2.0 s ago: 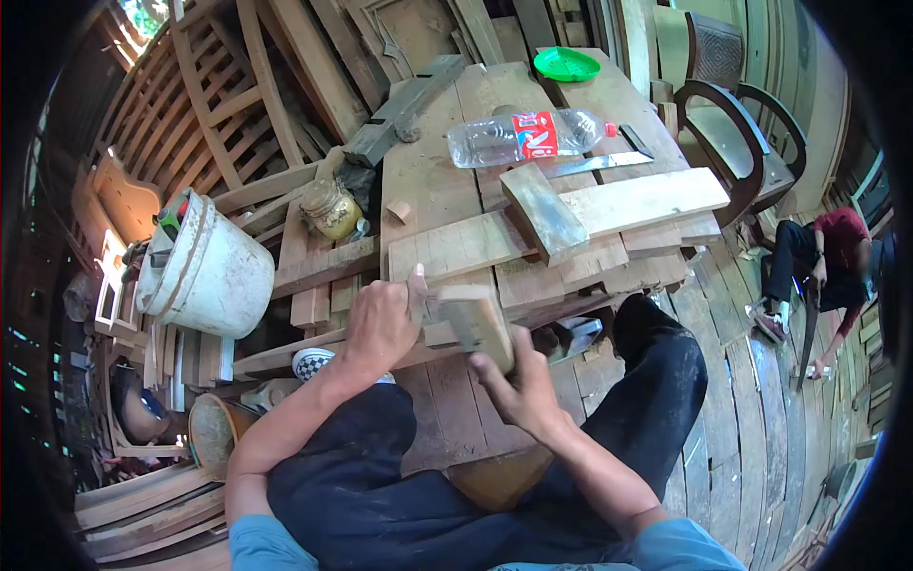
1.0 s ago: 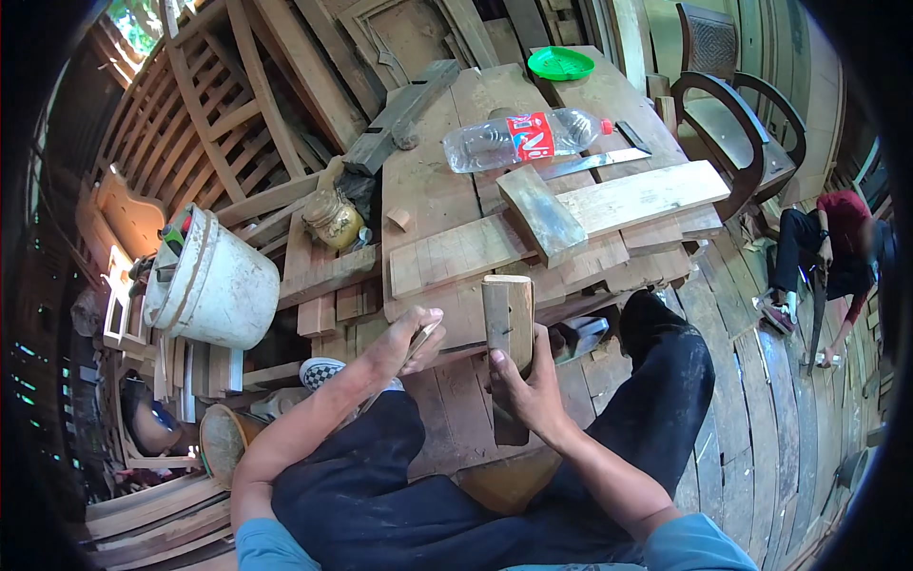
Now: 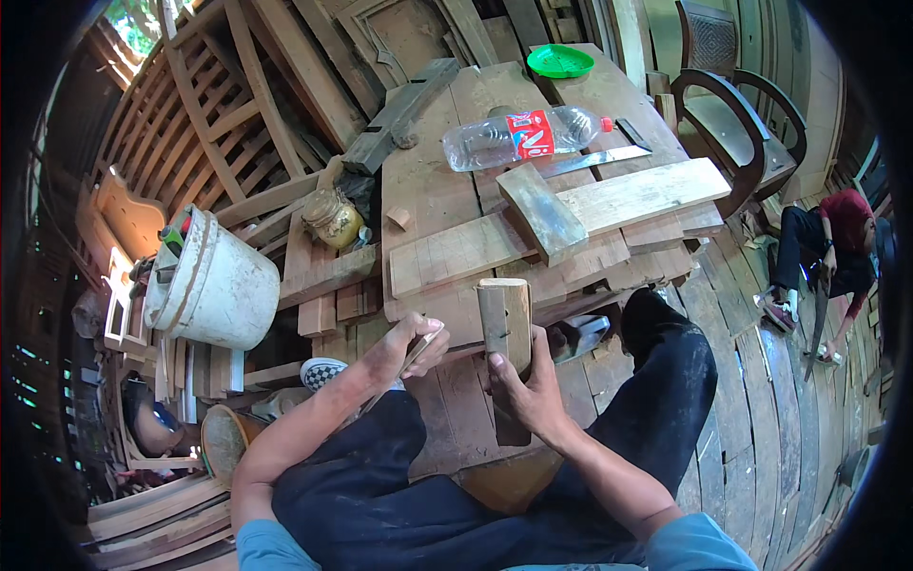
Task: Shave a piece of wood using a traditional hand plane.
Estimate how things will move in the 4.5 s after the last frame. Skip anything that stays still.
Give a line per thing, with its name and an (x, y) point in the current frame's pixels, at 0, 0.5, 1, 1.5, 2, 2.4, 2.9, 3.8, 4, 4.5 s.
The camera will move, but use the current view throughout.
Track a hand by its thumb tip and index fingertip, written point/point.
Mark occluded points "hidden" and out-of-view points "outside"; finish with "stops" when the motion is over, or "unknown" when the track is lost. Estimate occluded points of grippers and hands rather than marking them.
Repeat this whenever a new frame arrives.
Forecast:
wooden sanding block: (506, 341) (505, 343) (471, 378) (464, 386) (478, 375) (480, 374) (518, 339) (528, 331) (508, 356) (524, 338)
long thin wooden strip: (418, 351) (422, 332) (406, 327) (384, 320) (406, 311) (406, 314) (418, 294) (490, 335) (476, 343) (494, 343)
left hand: (434, 319)/(414, 357) (435, 330)/(439, 340) (410, 327)/(399, 285) (355, 272)/(340, 227) (373, 271)/(390, 247) (373, 275)/(393, 253) (392, 302)/(434, 291) (478, 322)/(486, 323) (474, 317)/(480, 314) (487, 329)/(476, 346)
right hand: (492, 356)/(509, 333) (491, 358)/(508, 335) (451, 387)/(458, 346) (444, 405)/(447, 367) (457, 390)/(467, 357) (458, 389)/(470, 354) (496, 353)/(508, 333) (501, 349)/(515, 333) (494, 357)/(511, 340) (508, 343)/(515, 329)

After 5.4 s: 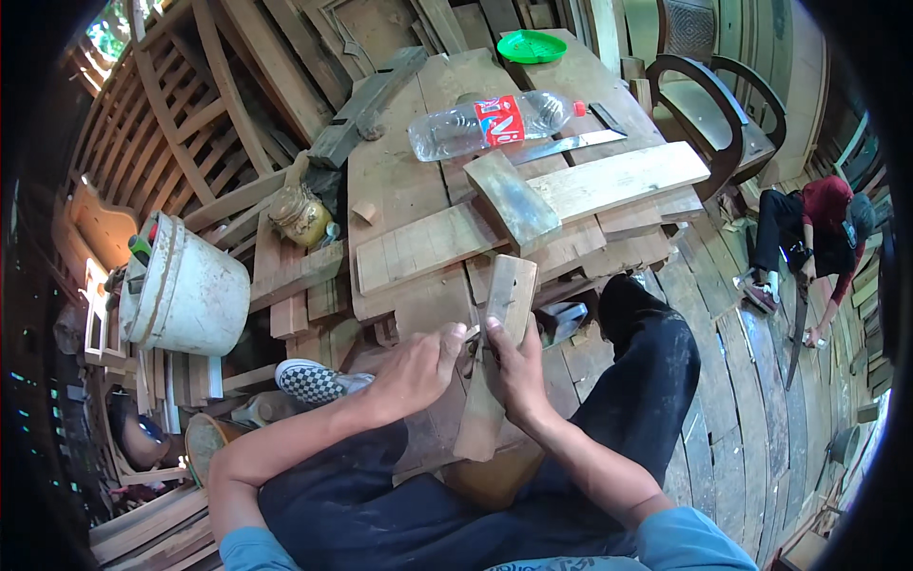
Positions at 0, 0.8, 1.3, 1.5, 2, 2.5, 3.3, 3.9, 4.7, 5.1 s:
wooden sanding block: (499, 331) (488, 361) (485, 366) (508, 339) (497, 333) (480, 362) (499, 347) (491, 360) (497, 344) (492, 357)
long thin wooden strip: (469, 335) (460, 327) (467, 328) (464, 325) (461, 338) (451, 330) (468, 337) (465, 341) stops
left hand: (459, 324)/(451, 343) (452, 314)/(445, 347) (452, 312)/(450, 342) (452, 312)/(448, 340) (451, 330)/(447, 342) (445, 327)/(437, 350) (456, 327)/(438, 361) (460, 331)/(442, 357) (459, 331)/(436, 362) (459, 336)/(439, 365)
right hand: (486, 328)/(491, 320) (483, 346)/(493, 332) (476, 354)/(478, 341) (500, 333)/(500, 329) (487, 336)/(492, 325) (476, 354)/(483, 339) (490, 342)/(493, 335) (490, 344)/(496, 335) (490, 336)/(489, 328) (486, 347)/(490, 339)

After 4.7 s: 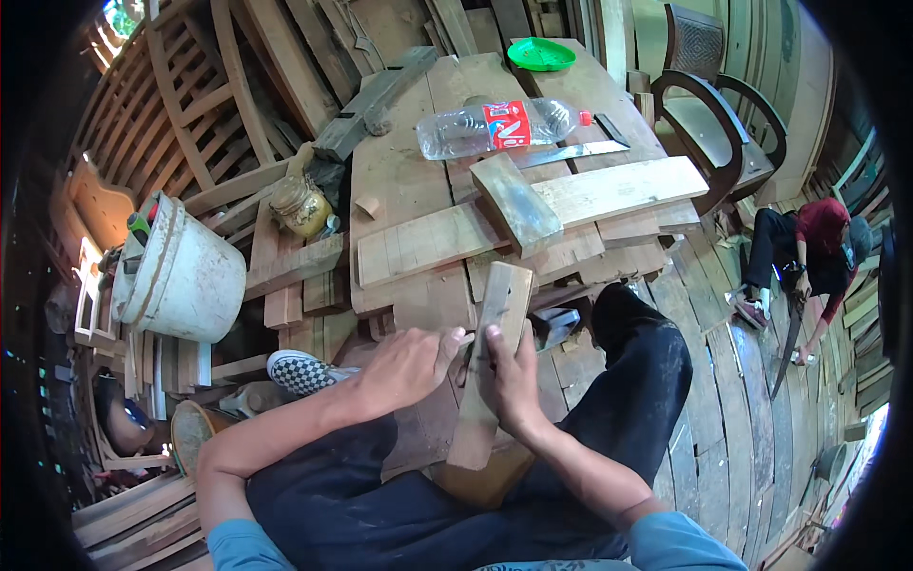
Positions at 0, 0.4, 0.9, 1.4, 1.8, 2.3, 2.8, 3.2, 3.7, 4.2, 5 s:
wooden sanding block: (496, 343) (491, 355) (485, 347) (481, 361) (484, 356) (475, 370) (476, 384) (470, 384) (479, 376) (480, 360) (467, 382)
long thin wooden strip: (466, 340) (466, 343) (460, 341) (457, 338) (460, 340) (451, 336) (456, 342) (443, 338) (458, 341) (454, 338) (449, 327)
left hand: (461, 327)/(434, 358) (460, 332)/(437, 361) (454, 331)/(433, 355) (455, 332)/(433, 360) (455, 330)/(432, 362) (448, 324)/(435, 358) (449, 327)/(434, 356) (444, 324)/(429, 351) (453, 324)/(440, 351) (450, 324)/(440, 341) (442, 332)/(442, 322)
right hand: (490, 335)/(489, 327) (486, 345)/(489, 338) (482, 338)/(482, 336) (479, 345)/(480, 339) (478, 345)/(479, 340) (477, 352)/(478, 345) (472, 364)/(475, 353) (467, 361)/(472, 352) (475, 359)/(475, 350) (475, 349)/(474, 344) (469, 359)/(476, 344)

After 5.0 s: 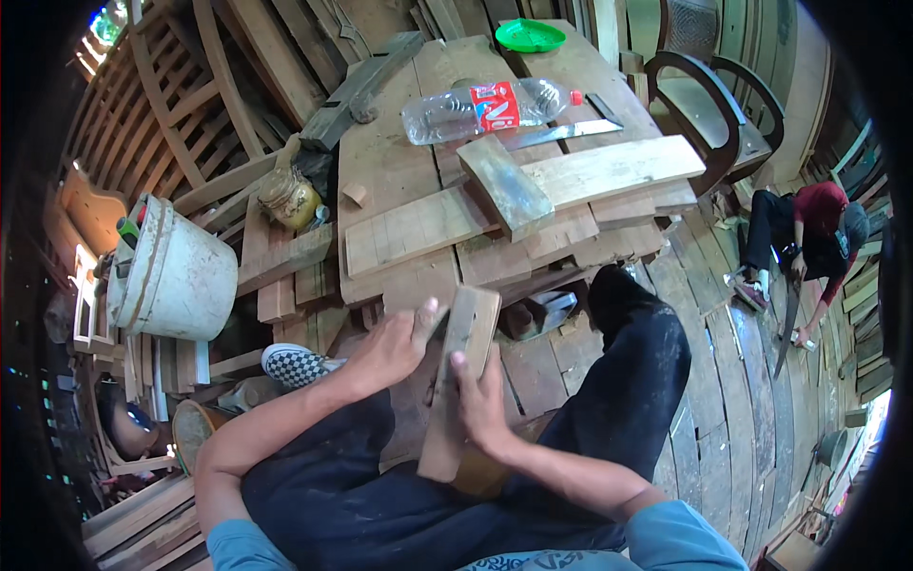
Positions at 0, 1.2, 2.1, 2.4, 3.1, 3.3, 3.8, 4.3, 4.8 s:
wooden sanding block: (458, 371) (464, 354) (466, 359) (466, 356) (481, 330) (482, 328) (485, 320) (469, 339) (483, 335)
left hand: (430, 321)/(430, 310) (434, 306)/(431, 327) (433, 303)/(421, 330) (432, 301)/(422, 327) (429, 308)/(430, 314) (433, 306)/(434, 318) (439, 307)/(437, 314) (435, 302)/(434, 314) (441, 309)/(441, 313)
right hand: (459, 348)/(466, 332) (465, 335)/(467, 324) (465, 335)/(469, 330) (462, 332)/(470, 324) (470, 336)/(479, 320) (462, 343)/(476, 324) (471, 329)/(482, 319) (461, 344)/(476, 331) (469, 338)/(485, 328)

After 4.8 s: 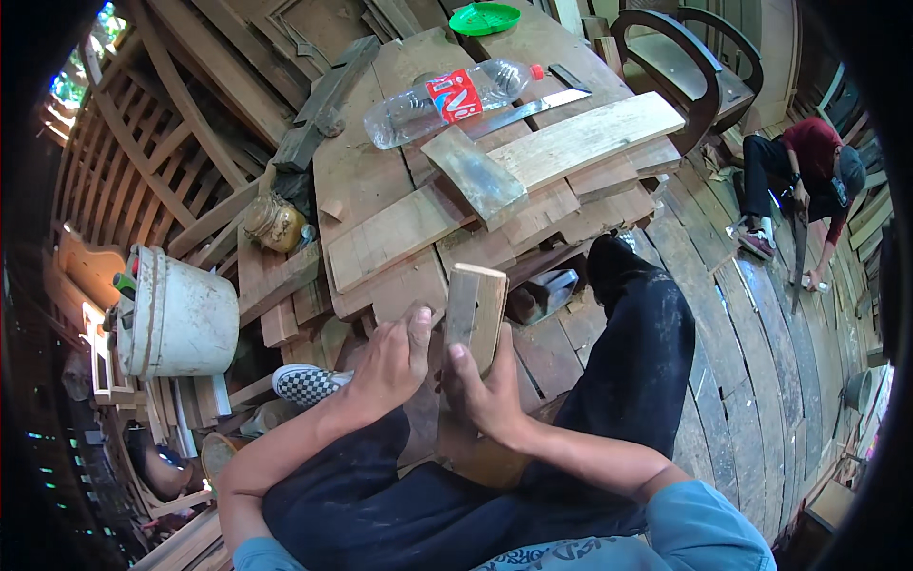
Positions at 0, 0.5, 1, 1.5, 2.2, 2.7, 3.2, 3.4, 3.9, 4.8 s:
wooden sanding block: (472, 331) (476, 329) (474, 320) (473, 317) (468, 328) (493, 312) (488, 330) (486, 331) (508, 295) (459, 300)
long thin wooden strip: (434, 318) (437, 323) (435, 320) (433, 317) (432, 314) (416, 320) (436, 325) (441, 321) (454, 318) (284, 379)
left hand: (424, 311)/(430, 314) (427, 314)/(429, 326) (420, 313)/(425, 324) (419, 312)/(424, 318) (423, 316)/(426, 319) (384, 311)/(419, 318) (413, 321)/(438, 311) (426, 316)/(445, 305) (436, 319)/(442, 307) (434, 364)/(409, 334)
right hand: (457, 337)/(474, 323) (454, 343)/(469, 329) (453, 340)/(472, 325) (449, 343)/(469, 324) (454, 335)/(475, 321) (470, 329)/(490, 313) (457, 352)/(489, 314) (453, 354)/(488, 311) (486, 304)/(500, 291) (455, 339)/(464, 305)

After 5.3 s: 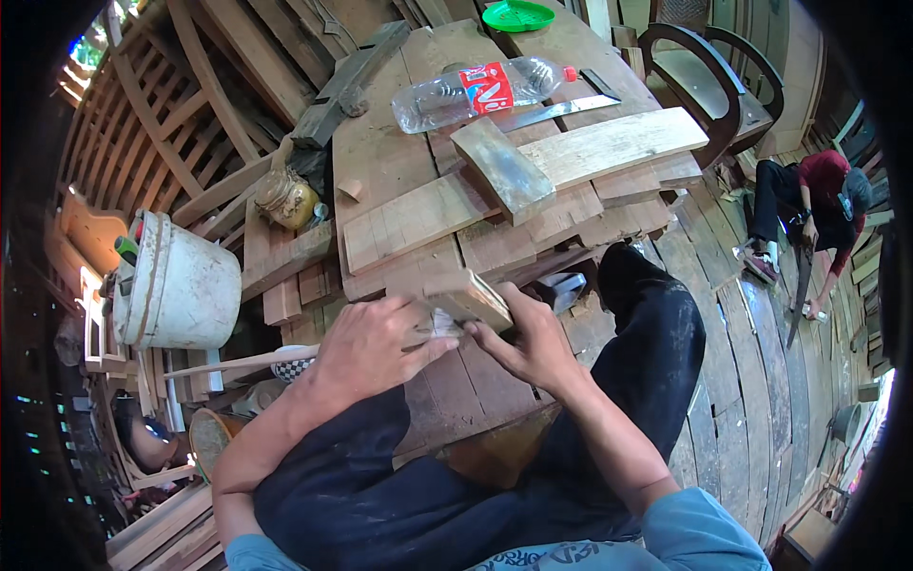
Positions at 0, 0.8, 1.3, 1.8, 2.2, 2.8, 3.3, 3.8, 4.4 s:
wooden sanding block: (471, 303) (471, 301) (487, 286) (538, 289) (550, 283) (511, 304) (515, 303) (505, 295) (479, 302)
long thin wooden strip: (292, 354) (299, 364) (310, 361) (311, 338) (327, 374) (330, 360) stops
left hand: (452, 345)/(427, 312) (452, 330)/(431, 307) (464, 335)/(445, 308) (480, 325)/(459, 316) (489, 335)/(463, 336) (473, 334)/(448, 325) (471, 338)/(449, 323) (471, 349)/(453, 331) (449, 326)/(439, 301)
right hand: (473, 327)/(486, 300) (471, 324)/(473, 270) (493, 320)/(493, 266) (541, 287)/(550, 246) (562, 289)/(561, 244) (518, 317)/(513, 262) (524, 317)/(515, 264) (504, 314)/(508, 266) (489, 324)/(489, 273)

